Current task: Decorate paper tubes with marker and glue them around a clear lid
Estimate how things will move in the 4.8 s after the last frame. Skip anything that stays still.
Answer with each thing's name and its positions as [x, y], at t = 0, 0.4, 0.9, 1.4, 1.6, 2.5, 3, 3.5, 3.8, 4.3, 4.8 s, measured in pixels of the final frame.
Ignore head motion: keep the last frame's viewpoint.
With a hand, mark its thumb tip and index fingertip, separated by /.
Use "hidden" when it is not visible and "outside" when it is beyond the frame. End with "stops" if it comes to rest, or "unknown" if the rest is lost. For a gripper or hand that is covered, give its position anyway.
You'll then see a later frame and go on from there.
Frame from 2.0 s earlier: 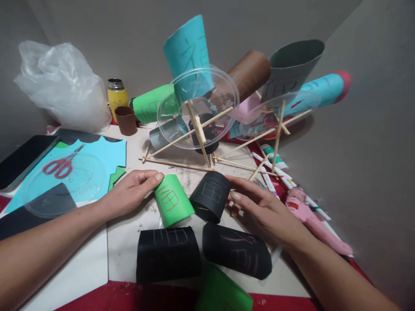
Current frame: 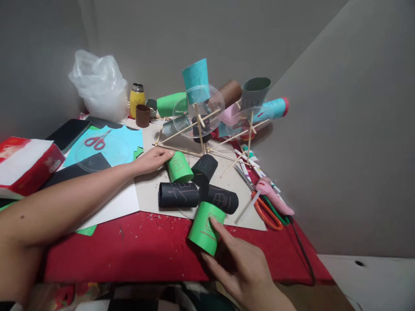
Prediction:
green paper tube with red drawings: [206, 228] [201, 229] [207, 233] [184, 256] [167, 228] [134, 196] [112, 174] stops
black paper tube: [178, 195] [178, 195] [178, 195] [178, 195] [178, 195] [178, 195] [164, 201] [157, 200] [155, 186] [143, 152] [145, 149]
black paper tube: [220, 200] [220, 200] [220, 200] [220, 200] [220, 200] [220, 200] [214, 198] [254, 179] [248, 173] [260, 174] [280, 177]
left hand: [175, 153]/[172, 165] [177, 154]/[173, 166] [177, 155]/[176, 165] [175, 150]/[173, 161] [164, 126]/[164, 141] [186, 131]/[184, 144] [176, 184]/[172, 173] [175, 186]/[179, 169] [172, 165]/[180, 157] [148, 141]/[152, 136] [172, 154]/[171, 143]
right hand: [210, 250]/[213, 216] [212, 254]/[209, 224] [225, 257]/[225, 231] [203, 245]/[188, 229] [181, 227]/[171, 212] [224, 163]/[227, 148] [230, 194]/[233, 180] [261, 171]/[264, 155] [254, 169]/[252, 155] [229, 167]/[229, 152] [225, 166]/[219, 154]

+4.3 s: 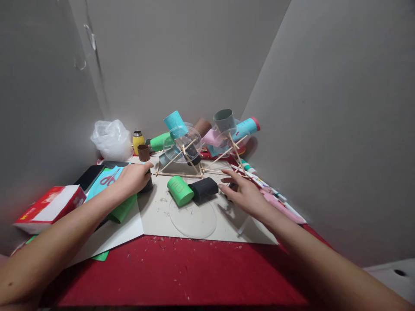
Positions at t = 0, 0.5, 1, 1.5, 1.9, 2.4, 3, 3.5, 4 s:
green paper tube with red drawings: [180, 190] [180, 190] [182, 195] [196, 194] [201, 207] [190, 213] [191, 212] [185, 197] [187, 202]
black paper tube: [204, 188] [204, 190] [213, 173] [215, 176] stops
left hand: [149, 174]/[152, 169] [167, 181]/[166, 172] [188, 186]/[185, 171] [196, 185]/[198, 175] [206, 206]/[189, 163] [207, 224]/[199, 203] [210, 229]/[200, 200] [192, 203]/[195, 196] [188, 197]/[190, 201]
right hand: [220, 185]/[218, 171] [215, 185]/[210, 175] [219, 173]/[214, 159] [208, 185]/[203, 171] [196, 221]/[190, 191] [193, 235]/[199, 186] [195, 232]/[200, 187] [198, 223]/[207, 186] [205, 215]/[202, 216]

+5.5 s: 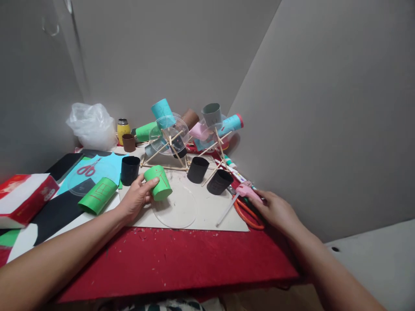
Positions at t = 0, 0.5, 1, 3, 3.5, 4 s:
pink hot glue gun: [249, 193] [330, 203] [208, 190] hidden hidden [194, 185]
left hand: [161, 178]/[157, 174] [160, 178]/[156, 172] [157, 175]/[155, 172] [151, 166]/[155, 171] stops
right hand: [246, 194]/[248, 195] [303, 204]/[291, 201] [196, 194]/[188, 188] unknown

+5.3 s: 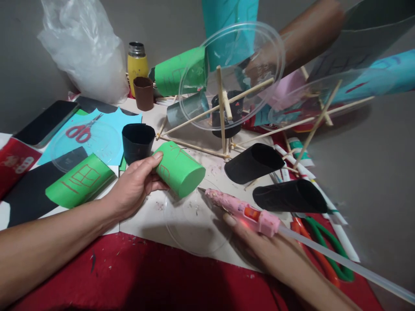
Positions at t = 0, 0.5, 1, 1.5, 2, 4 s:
pink hot glue gun: hidden [238, 198] [237, 199] [237, 200] [241, 209] [240, 206]

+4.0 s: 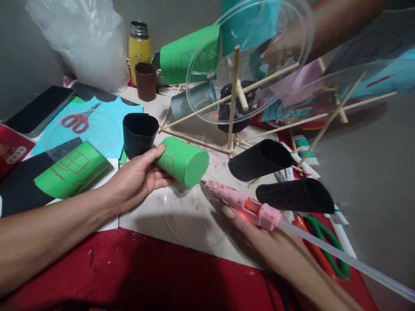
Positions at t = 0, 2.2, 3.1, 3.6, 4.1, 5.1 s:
green paper tube with red drawings: [184, 161] [176, 157] [201, 158] [201, 160] stops
pink hot glue gun: [245, 204] [269, 199] [285, 198] [275, 195] [281, 196] [276, 195]
left hand: [166, 146]/[176, 146] [167, 136]/[175, 140] [203, 142]/[197, 148] unknown
right hand: [220, 206]/[208, 187] [244, 200]/[223, 179] [260, 196]/[246, 169] [255, 193]/[233, 184] [256, 190]/[235, 187] [254, 192]/[234, 175]

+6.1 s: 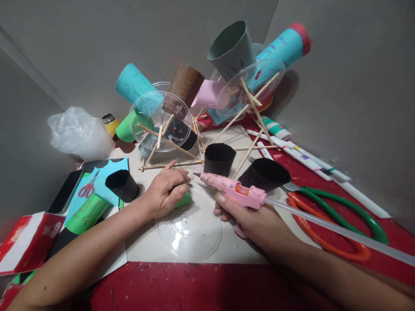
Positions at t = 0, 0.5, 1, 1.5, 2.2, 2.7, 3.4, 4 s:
green paper tube with red drawings: [182, 194] [182, 195] [175, 187] [172, 189] [177, 189] [178, 189] [175, 190] [169, 191]
pink hot glue gun: [236, 190] [237, 190] [244, 191] [214, 184] [214, 193] [217, 192] [221, 191] [226, 192]
left hand: [189, 185]/[188, 193] [192, 187]/[194, 190] [146, 198]/[154, 177] [175, 222]/[166, 189] [187, 232]/[172, 189] [187, 233]/[174, 189] [185, 230]/[169, 187] [172, 222]/[161, 190]
right hand: [210, 195]/[208, 195] [212, 195]/[210, 198] [215, 194]/[210, 184] [194, 193]/[193, 192] [195, 202]/[196, 206] [198, 215]/[200, 210] [198, 199]/[200, 202] [201, 197]/[200, 196]

